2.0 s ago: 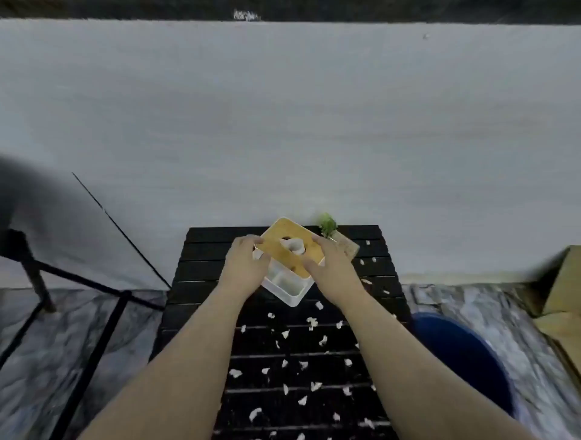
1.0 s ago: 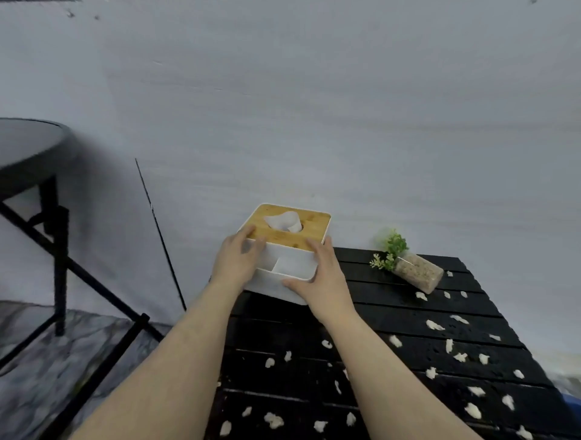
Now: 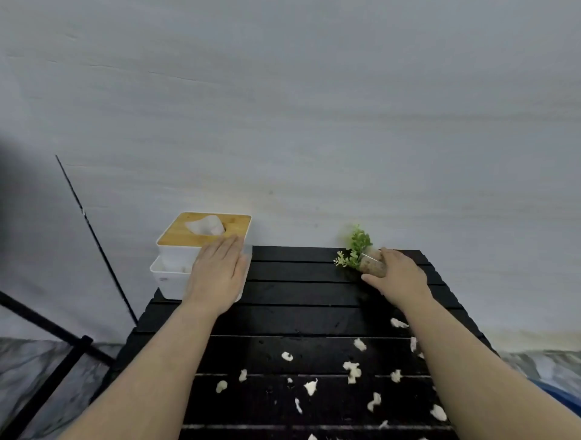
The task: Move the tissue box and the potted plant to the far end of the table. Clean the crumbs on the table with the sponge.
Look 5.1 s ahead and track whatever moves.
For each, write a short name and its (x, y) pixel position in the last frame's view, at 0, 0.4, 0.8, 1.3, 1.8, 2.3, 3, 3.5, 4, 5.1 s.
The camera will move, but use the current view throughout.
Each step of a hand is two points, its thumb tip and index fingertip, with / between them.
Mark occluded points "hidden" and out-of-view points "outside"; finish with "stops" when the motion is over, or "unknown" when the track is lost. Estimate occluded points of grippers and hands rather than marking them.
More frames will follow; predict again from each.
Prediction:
small potted plant: (367, 258) (350, 239) (288, 244) stops
pale crumbs: (350, 374) (350, 374) (350, 374) (350, 374) (350, 374) (350, 374) (350, 374) outside outside outside
left hand: (245, 254)/(239, 234) (242, 254)/(238, 233) (241, 256)/(240, 235) (241, 259)/(238, 236) outside outside outside outside outside outside/(107, 408)
right hand: (363, 272)/(381, 247) (338, 258)/(353, 242) (271, 263)/(290, 243) (302, 279)/(329, 247) outside outside outside outside outside outside

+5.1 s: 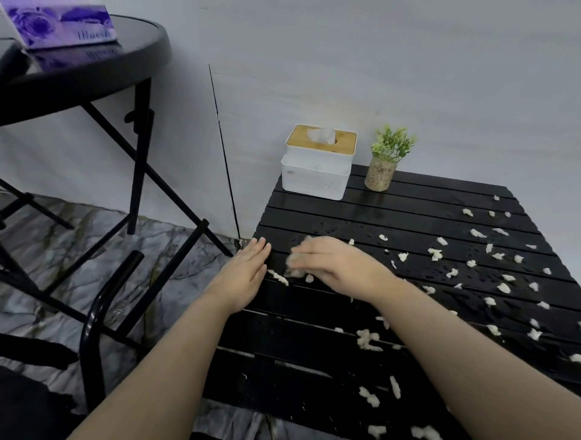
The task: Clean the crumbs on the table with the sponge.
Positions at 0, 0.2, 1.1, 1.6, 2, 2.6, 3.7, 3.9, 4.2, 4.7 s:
small gray sponge: (296, 269) (279, 278) (339, 238) (364, 241) (422, 268) (331, 396) (325, 333) (363, 289) (329, 300) (340, 305)
pale crumbs: (445, 281) (442, 284) (406, 313) (418, 321) (422, 328) (448, 306) (456, 297) (469, 289) (462, 295) (462, 298)
left hand: (265, 261)/(270, 238) (263, 262)/(270, 239) (306, 245)/(306, 225) (308, 249)/(307, 226) (309, 249)/(307, 227) (284, 330)/(280, 295) (293, 287)/(291, 260) stops
right hand: (300, 267)/(292, 266) (291, 277)/(279, 278) (349, 239)/(337, 238) (369, 242)/(362, 243) (430, 265)/(416, 260) (321, 434)/(308, 402) (318, 359)/(309, 333) (364, 307)/(354, 292) (339, 319)/(324, 303) (356, 329)/(336, 306)

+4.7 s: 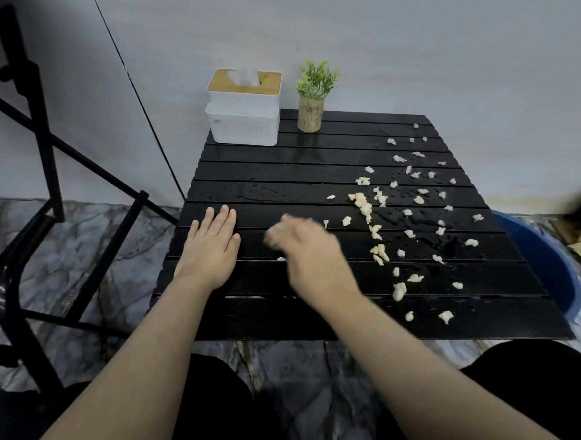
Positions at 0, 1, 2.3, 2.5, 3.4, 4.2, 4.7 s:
small gray sponge: (276, 235) (327, 258) (284, 239) (343, 191) (394, 295) (408, 210) (459, 220)
pale crumbs: (390, 218) (390, 216) (393, 218) (410, 195) (419, 212) (409, 191) (420, 197)
left hand: (234, 231)/(230, 206) (234, 230)/(229, 205) (235, 231)/(230, 206) (235, 230)/(231, 205) (348, 239)/(337, 215) stops
right hand: (293, 253)/(273, 237) (335, 282)/(327, 270) (297, 252)/(283, 236) (352, 202)/(340, 195) (414, 312)/(385, 296) (415, 217)/(399, 206) (464, 223)/(452, 218)

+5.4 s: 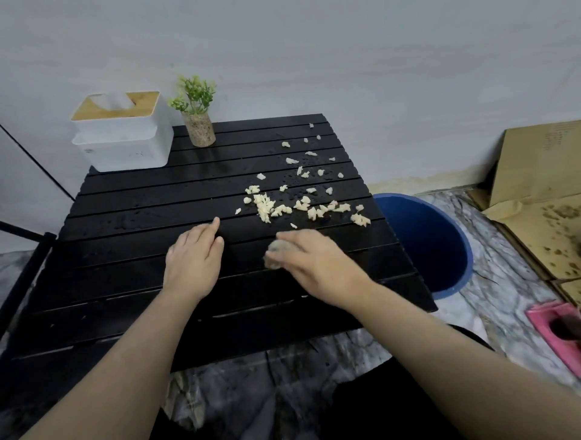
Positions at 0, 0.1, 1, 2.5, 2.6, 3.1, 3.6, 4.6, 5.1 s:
small gray sponge: (279, 252) (255, 292) (272, 205) (323, 194) (321, 210) (335, 183) (312, 161) (288, 141) (304, 166)
pale crumbs: (295, 200) (293, 198) (294, 186) (299, 183) (303, 181) (300, 183) (295, 175) (303, 186) (304, 187)
left hand: (218, 234)/(215, 214) (213, 217)/(211, 198) (212, 204)/(206, 185) (236, 192)/(229, 175) (253, 189)/(246, 172) (258, 193)/(250, 175) (237, 156)/(236, 147) (244, 162)/(239, 147) (244, 163)/(240, 148)
right hand: (282, 258)/(267, 251) (263, 303)/(244, 296) (278, 215)/(264, 203) (324, 200)/(316, 194) (329, 216)/(317, 204) (337, 188)/(328, 183) (313, 161)/(300, 156) (296, 145)/(283, 133) (312, 168)/(294, 160)

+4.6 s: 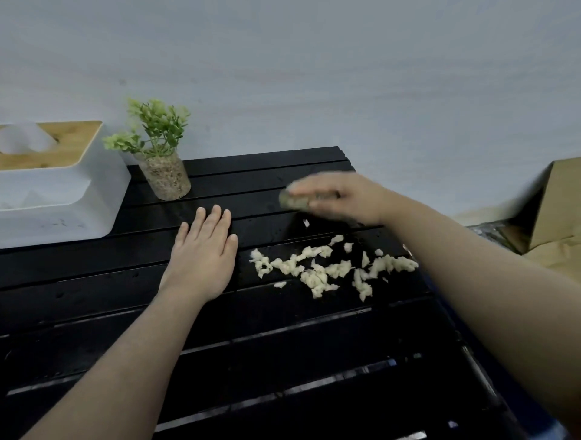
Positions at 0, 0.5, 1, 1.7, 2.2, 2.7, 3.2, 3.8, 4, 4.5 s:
small gray sponge: (298, 200) (322, 237) (300, 209) (358, 233) (255, 255) (255, 286) (335, 226) (368, 219) (374, 238) (305, 329)
pale crumbs: (322, 269) (323, 270) (316, 269) (325, 271) (305, 274) (343, 297) (382, 280) (383, 279) (381, 280) (391, 288)
left hand: (230, 231)/(224, 204) (231, 232)/(224, 205) (231, 232)/(225, 205) (228, 229)/(223, 204) (200, 270)/(193, 237) (202, 269)/(194, 236) (210, 265)/(202, 235) (298, 273)/(290, 238) (297, 272)/(290, 238) (248, 277)/(239, 245)
right hand: (311, 205)/(291, 186) (335, 240)/(307, 227) (313, 215)/(288, 203) (365, 236)/(337, 216) (276, 251)/(241, 253) (277, 270)/(243, 286) (356, 224)/(324, 224) (392, 219)/(359, 220) (400, 235)/(363, 241) (276, 355)/(274, 313)

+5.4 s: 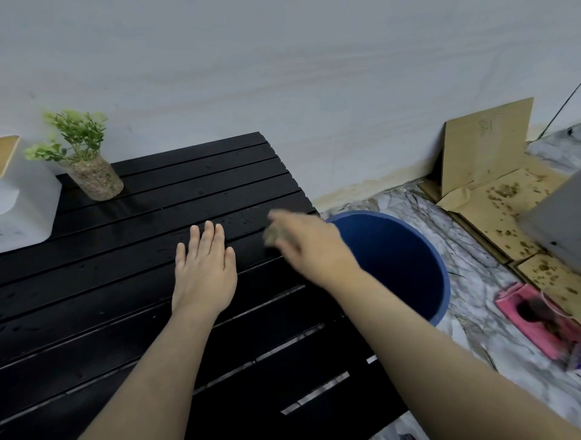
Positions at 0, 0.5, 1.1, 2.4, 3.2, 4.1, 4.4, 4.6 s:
small gray sponge: (275, 234) (283, 217) (274, 265) outside (99, 364) (84, 318) (234, 171) (142, 330)
left hand: (226, 244)/(215, 220) (226, 244)/(215, 220) (214, 247)/(209, 224) outside outside (46, 277)/(45, 246) (129, 242)/(126, 214) (143, 251)/(142, 224)
right hand: (279, 236)/(272, 215) (282, 223)/(277, 212) (271, 282)/(263, 258) outside (105, 381)/(105, 345) (98, 328)/(76, 307) (227, 176)/(237, 170) (152, 359)/(129, 336)

